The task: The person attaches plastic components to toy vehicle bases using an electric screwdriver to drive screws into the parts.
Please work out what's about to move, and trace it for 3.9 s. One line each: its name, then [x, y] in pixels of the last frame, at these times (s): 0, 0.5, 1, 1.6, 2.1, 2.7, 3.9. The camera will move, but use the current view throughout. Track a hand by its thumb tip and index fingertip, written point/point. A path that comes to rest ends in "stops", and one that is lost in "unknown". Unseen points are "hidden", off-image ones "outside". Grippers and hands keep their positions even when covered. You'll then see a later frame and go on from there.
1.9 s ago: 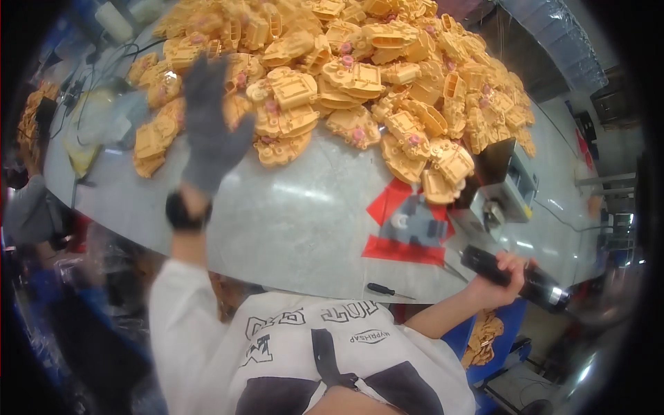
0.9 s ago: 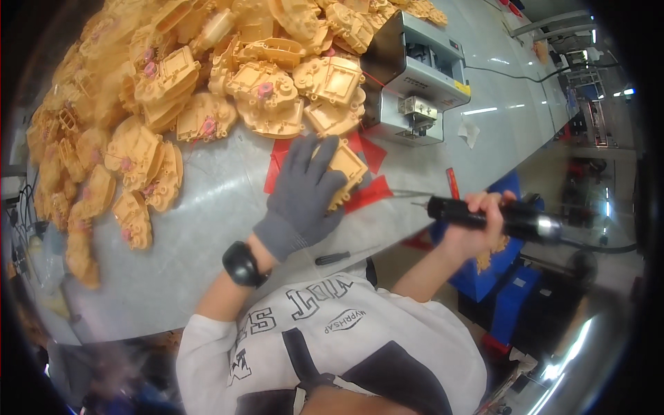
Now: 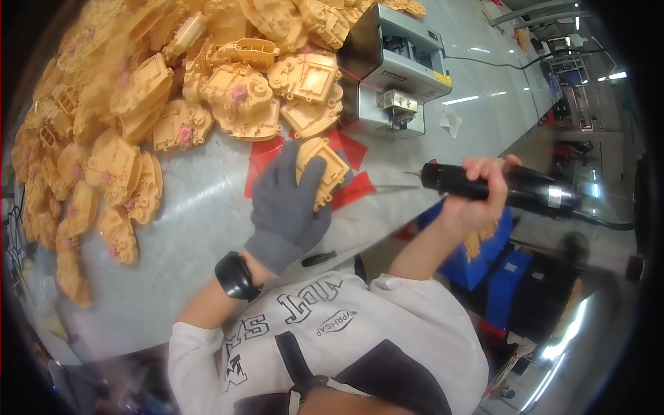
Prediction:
black electric screwdriver: [498, 188] [498, 174] [476, 93] [454, 184] [435, 174] [444, 178] [378, 214]
left hand: [317, 203]/[319, 157] [313, 203]/[334, 166] [312, 203]/[332, 169] [308, 210]/[309, 165] [310, 211]/[305, 162] stops
right hand: [496, 174]/[511, 154] [497, 155]/[512, 140] [443, 74]/[460, 68] [413, 176]/[443, 134] [366, 169]/[399, 138] [409, 167]/[441, 129] [304, 215]/[343, 175]

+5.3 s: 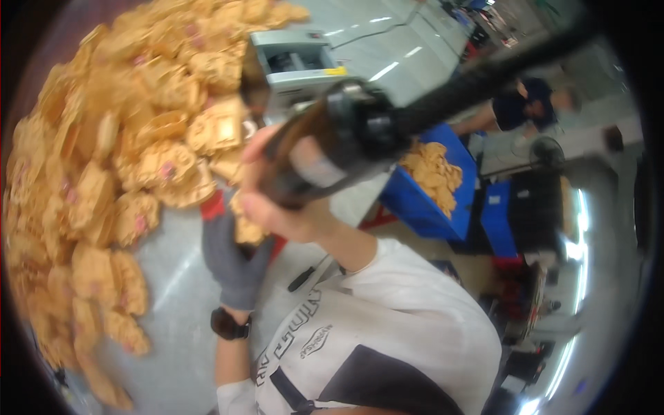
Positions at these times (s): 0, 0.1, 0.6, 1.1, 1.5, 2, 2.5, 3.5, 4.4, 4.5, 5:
black electric screwdriver: [322, 145] [322, 143] [291, 139] [269, 131] [258, 133] [371, 125] [401, 122] [404, 136] [424, 173] [424, 175] [427, 163]
yellow plastic toy base: [249, 216] [255, 211] [258, 211] [260, 210] [259, 211] [256, 204] [249, 411] hidden hidden hidden hidden
yellow plastic toy base: [106, 385] [106, 385] [106, 385] [106, 385] [106, 385] [106, 385] [106, 385] [244, 211] [257, 204] [259, 204] [266, 206]
left hand: [270, 232]/[238, 208] [268, 232]/[238, 211] [270, 237]/[230, 211] [272, 236]/[230, 207] [272, 236]/[232, 206] [257, 211]/[228, 190] outside [246, 230]/[244, 214] [259, 227]/[245, 179] [260, 229]/[249, 181] [264, 236]/[273, 180]
right hand: [244, 199]/[251, 147] [244, 191]/[254, 140] [232, 177]/[243, 128] [223, 170]/[233, 127] [216, 171]/[228, 132] [392, 114]/[392, 82] [406, 104]/[402, 89] [397, 126]/[401, 104] [418, 164]/[424, 144] [418, 165]/[425, 145] [419, 156]/[424, 132]

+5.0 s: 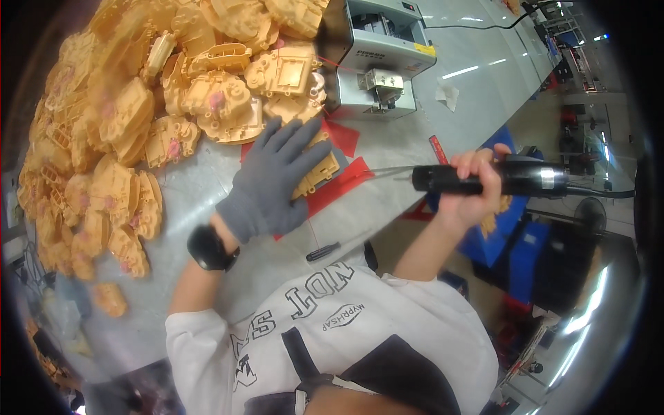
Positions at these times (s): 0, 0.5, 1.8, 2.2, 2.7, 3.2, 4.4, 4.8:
black electric screwdriver: [491, 178] [456, 46] [416, 144] [412, 144] [405, 142] [397, 155] [457, 63] [484, 92]
left hand: [299, 197]/[326, 142] [313, 213]/[286, 163] [309, 205]/[284, 165] [309, 206]/[285, 165] [308, 207]/[284, 165] [306, 207]/[287, 169] [304, 204]/[281, 162] [304, 205]/[278, 161]
right hand: [486, 168]/[497, 144] [414, 41]/[439, 18] [354, 150]/[372, 91] [353, 150]/[370, 94] [343, 152]/[365, 102] [340, 160]/[371, 110] [423, 47]/[444, 30] [455, 64]/[490, 45]

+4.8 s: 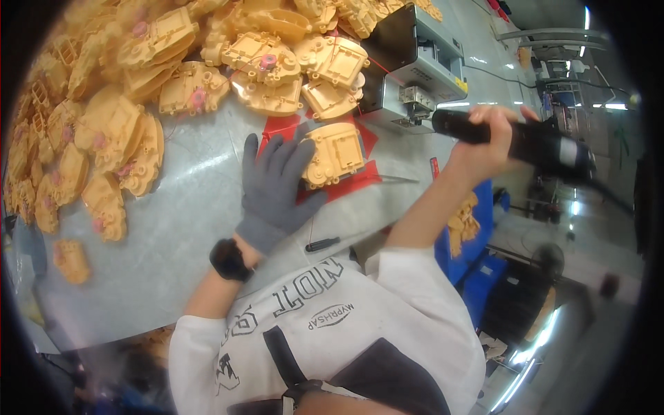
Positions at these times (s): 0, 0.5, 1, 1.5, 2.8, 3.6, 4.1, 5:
black electric screwdriver: [510, 138] [469, 195] [431, 198] [432, 193] [490, 105] [441, 99] [432, 90] [486, 164]
yellow plastic toy base: [331, 155] [331, 154] [329, 155] [330, 155] [331, 155] [328, 157] [328, 158] [344, 154]
left hand: [316, 194]/[308, 144] [319, 196]/[311, 143] [322, 193]/[314, 145] [323, 194]/[310, 146] [323, 189]/[309, 147] [314, 191]/[299, 149] [315, 192]/[302, 150] [343, 177]/[331, 125]
right hand: [498, 111]/[524, 105] [439, 193]/[484, 145] [368, 192]/[416, 150] [373, 190]/[421, 151] [464, 86]/[484, 77] [371, 96]/[398, 53] [351, 95]/[383, 57] [505, 154]/[514, 133]

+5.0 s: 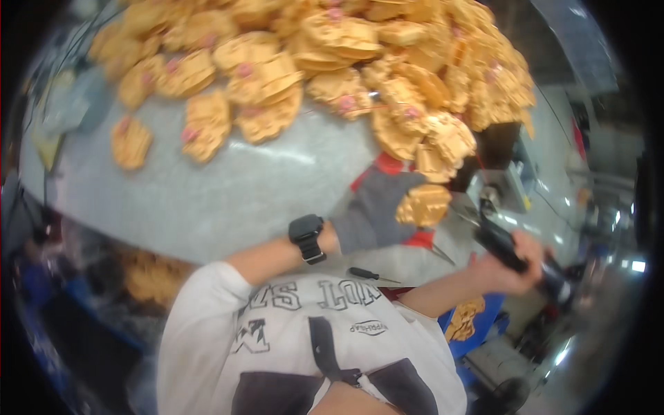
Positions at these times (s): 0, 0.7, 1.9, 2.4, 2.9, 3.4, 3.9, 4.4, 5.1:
black electric screwdriver: [519, 259] [486, 253] [487, 293] [543, 215] [513, 258] [504, 250] [515, 237] [536, 225] [484, 254]
yellow plastic toy base: [131, 143] [131, 143] [414, 203] [417, 204] [407, 200] stops
left hand: [412, 223]/[423, 178] [111, 242]/[96, 237] [400, 189]/[411, 172] [396, 224]/[419, 189] [384, 222]/[405, 187] [384, 224]/[406, 189] [383, 222]/[408, 188] [384, 224]/[407, 184] [387, 229]/[407, 185]
right hand: [536, 256]/[548, 243] [503, 253]/[515, 233] [491, 286]/[505, 274] [533, 194]/[547, 196] [487, 236]/[517, 219] [468, 225]/[496, 217] [499, 226]/[520, 209] [521, 207]/[537, 203] [444, 234]/[480, 220]

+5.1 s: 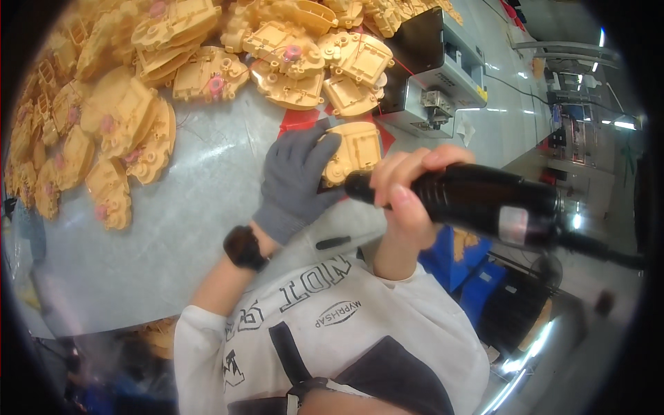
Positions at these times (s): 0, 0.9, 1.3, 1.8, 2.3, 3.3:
black electric screwdriver: [456, 197] [498, 202] [508, 119] [482, 129] [464, 104] [493, 184]
left hand: [339, 190]/[336, 136] [336, 188]/[334, 138] [335, 187]/[333, 137] [341, 184]/[328, 130] [336, 185]/[327, 127] [343, 162]/[321, 114]
right hand: [395, 190]/[436, 154] [484, 190]/[519, 163] [491, 98]/[511, 92] [427, 113]/[457, 71] [393, 96]/[421, 64] [504, 177]/[515, 161]

